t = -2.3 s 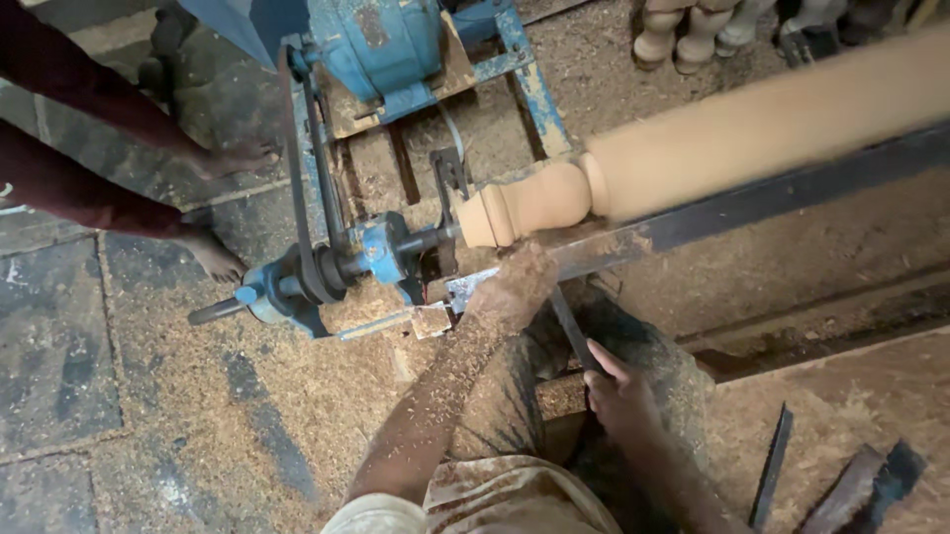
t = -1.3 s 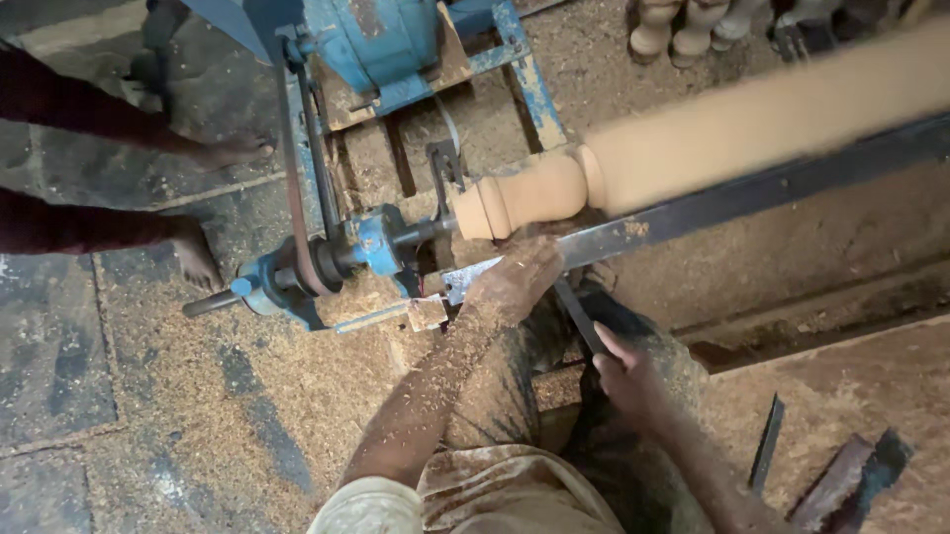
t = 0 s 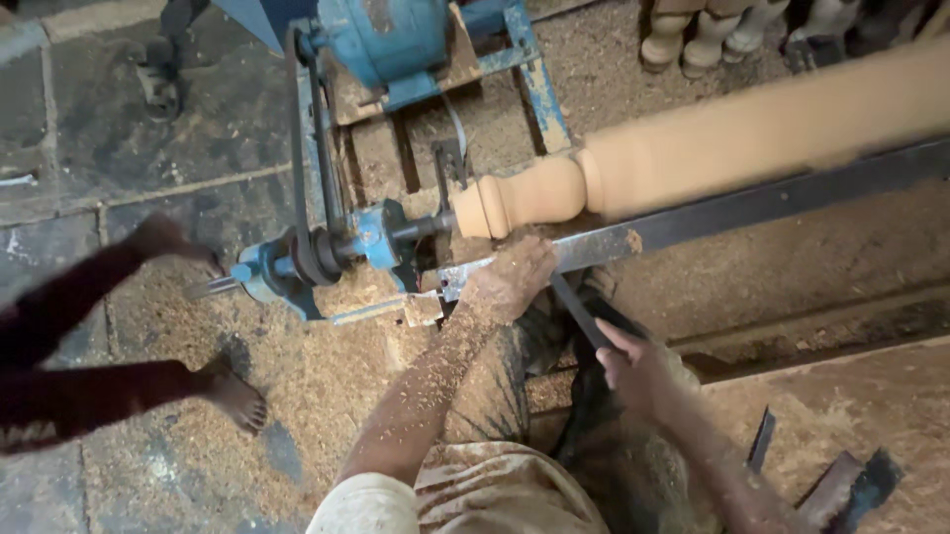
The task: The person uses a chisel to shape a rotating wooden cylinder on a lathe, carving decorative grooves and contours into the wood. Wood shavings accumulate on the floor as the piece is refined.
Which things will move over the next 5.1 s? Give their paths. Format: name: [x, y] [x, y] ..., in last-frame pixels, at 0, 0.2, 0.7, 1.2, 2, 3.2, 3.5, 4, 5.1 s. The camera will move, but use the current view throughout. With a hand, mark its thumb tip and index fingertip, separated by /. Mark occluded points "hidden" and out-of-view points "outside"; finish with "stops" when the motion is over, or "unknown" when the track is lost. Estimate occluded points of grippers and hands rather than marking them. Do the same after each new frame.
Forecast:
narrow dark steel turning chisel: [579, 313] [564, 316] [545, 324] [556, 323] [571, 322] [586, 302] [594, 292] [646, 333] [605, 305]
left hand: [537, 278]/[550, 252] [534, 280]/[547, 253] [541, 286]/[548, 256] [549, 289]/[566, 264] [539, 280]/[557, 256] [548, 279]/[555, 248] [553, 280]/[554, 248] [422, 429]/[406, 396] [566, 280]/[591, 249]
right hand: [603, 353]/[599, 321] [579, 364]/[580, 334] [543, 375]/[552, 344] [550, 375]/[565, 341] [580, 371]/[582, 335] [614, 343]/[611, 308] [626, 326]/[620, 298] [651, 399]/[650, 368] [631, 367]/[630, 333]

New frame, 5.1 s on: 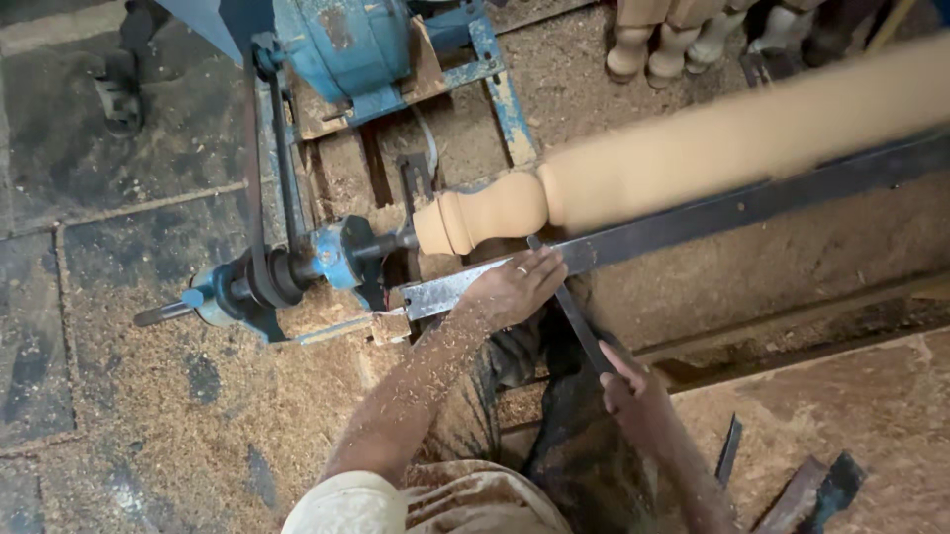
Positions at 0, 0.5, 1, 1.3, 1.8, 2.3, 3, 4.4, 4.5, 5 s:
narrow dark steel turning chisel: [576, 319] [564, 320] [565, 319] [569, 318] [580, 320] [567, 321] [557, 323] [575, 321] stops
right hand: [602, 380]/[601, 346] [578, 386]/[579, 356] [576, 383]/[577, 353] [586, 379]/[586, 349] [605, 373]/[603, 340] [586, 379]/[584, 349] [562, 386]/[567, 355] [602, 376]/[600, 342] [604, 375]/[603, 341] [608, 363]/[611, 331]

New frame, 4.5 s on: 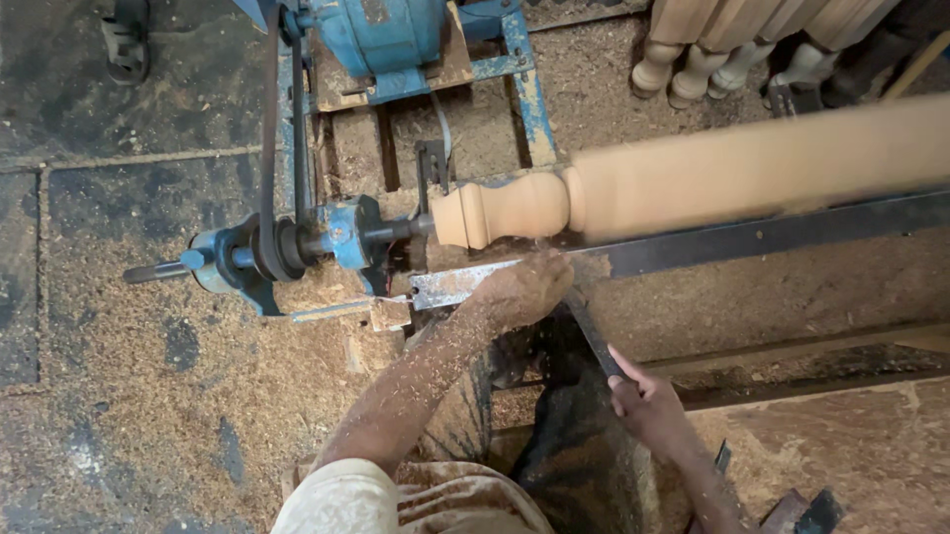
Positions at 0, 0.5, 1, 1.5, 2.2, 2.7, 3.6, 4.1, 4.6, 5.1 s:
narrow dark steel turning chisel: [589, 328] [593, 324] [590, 326] [545, 330] [559, 332] [562, 330] [576, 324] [583, 313] [588, 314] [565, 329]
left hand: [547, 296]/[565, 269] [544, 293]/[562, 266] [545, 287]/[555, 261] [531, 298]/[555, 276] [531, 290]/[549, 271] [535, 282]/[546, 261] [526, 286]/[543, 261] [545, 298]/[546, 263] [543, 273]/[554, 263] [546, 295]/[572, 275]
right hand: [611, 384]/[611, 350] [618, 373]/[621, 341] [619, 373]/[614, 340] [545, 390]/[555, 357] [571, 388]/[572, 352] [581, 384]/[583, 347] [600, 364]/[598, 332] [618, 344]/[608, 316] [624, 360]/[616, 329] [565, 390]/[572, 359]

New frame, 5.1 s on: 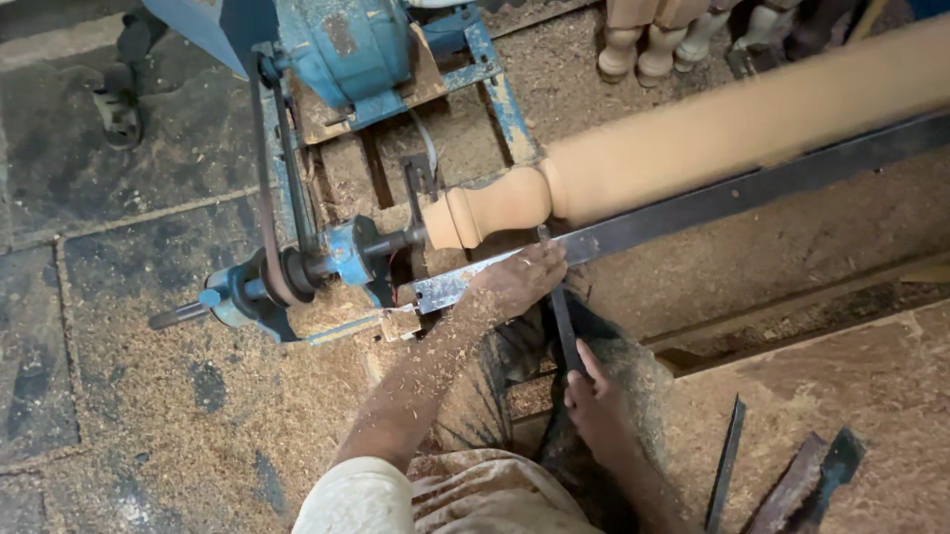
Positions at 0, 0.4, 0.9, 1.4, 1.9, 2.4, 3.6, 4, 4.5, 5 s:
narrow dark steel turning chisel: [563, 317] [564, 318] [568, 320] [568, 315] [572, 315] [575, 313] [588, 293] [592, 282] [560, 322] [565, 313]
left hand: [540, 287]/[561, 264] [529, 296]/[556, 270] [526, 293]/[547, 264] [527, 290]/[542, 264] [530, 285]/[540, 260] [528, 293]/[540, 262] [549, 290]/[533, 251] [553, 288]/[534, 250] [542, 289]/[561, 268] [538, 289]/[556, 263]
right hand: [570, 377]/[575, 346] [580, 380]/[581, 345] [587, 375]/[587, 341] [592, 370]/[592, 336] [600, 365]/[594, 328] [603, 357]/[598, 323] [624, 316]/[611, 292] [631, 297]/[616, 284] [567, 383]/[572, 351] [583, 375]/[584, 342]

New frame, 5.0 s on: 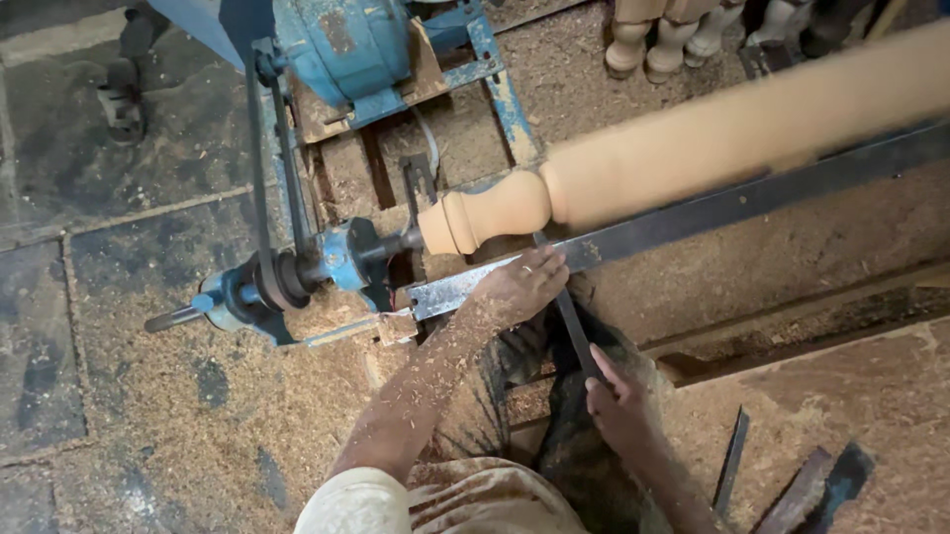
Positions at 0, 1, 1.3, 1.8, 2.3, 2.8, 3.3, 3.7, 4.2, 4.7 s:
narrow dark steel turning chisel: [570, 319] [562, 318] [557, 321] [667, 464] [666, 407] hidden hidden hidden hidden hidden
wide flat chisel with wooden handle: [840, 485] [840, 485] [840, 485] [840, 485] [860, 533] [609, 285] [594, 253] [577, 263] [550, 268] [525, 281]
left hand: [542, 295]/[560, 269] [542, 291]/[562, 265] [535, 288]/[562, 259] [402, 371]/[389, 333] [447, 383]/[446, 369] [524, 310]/[552, 278] [530, 296]/[553, 260] [538, 287]/[547, 255] [535, 277]/[535, 251] [527, 273]/[525, 259]
right hand: [588, 384]/[588, 350] [569, 384]/[575, 353] [565, 385]/[569, 358] outside/[684, 519] [801, 521]/[797, 533] [615, 361]/[617, 342] [605, 341]/[601, 303] [581, 353]/[583, 308] [544, 356]/[554, 314] [510, 360]/[528, 322]

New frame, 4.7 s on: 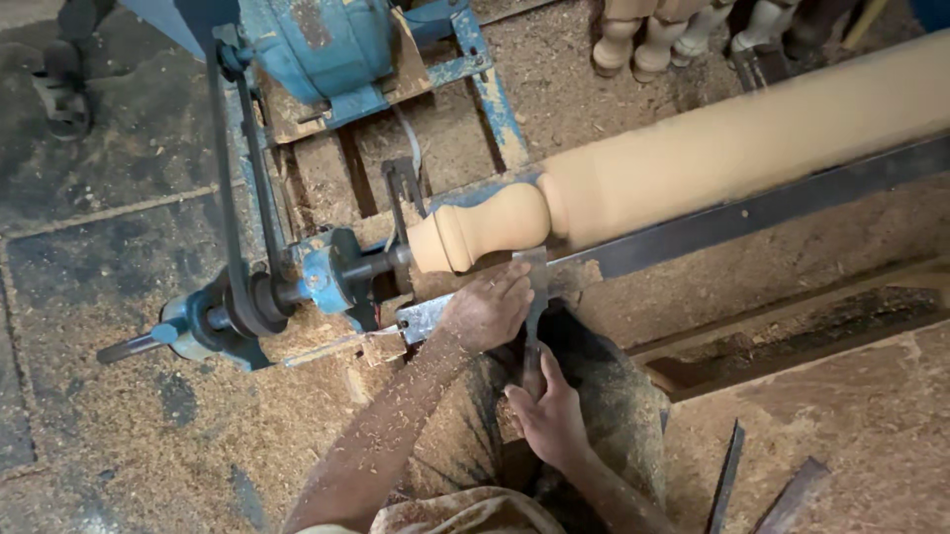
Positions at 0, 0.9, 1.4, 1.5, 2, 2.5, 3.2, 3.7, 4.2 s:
wide flat chisel with wooden handle: [533, 326] [584, 312] [608, 298] [609, 298] [575, 319] [544, 329] [514, 334] [495, 338] [527, 341]
left hand: [528, 299]/[525, 285] [538, 314]/[548, 280] [539, 323]/[559, 284] [539, 324]/[558, 284] [542, 313]/[544, 279] [538, 306]/[535, 280] [529, 300]/[529, 274] [521, 291]/[519, 274] [511, 305]/[512, 271]
right hand: [511, 388]/[527, 346] [592, 377]/[591, 329] [633, 355]/[622, 302] [635, 355]/[620, 302] [581, 385]/[589, 329] [542, 393]/[555, 347] [505, 388]/[522, 342] [485, 388]/[515, 344] [564, 378]/[533, 367]

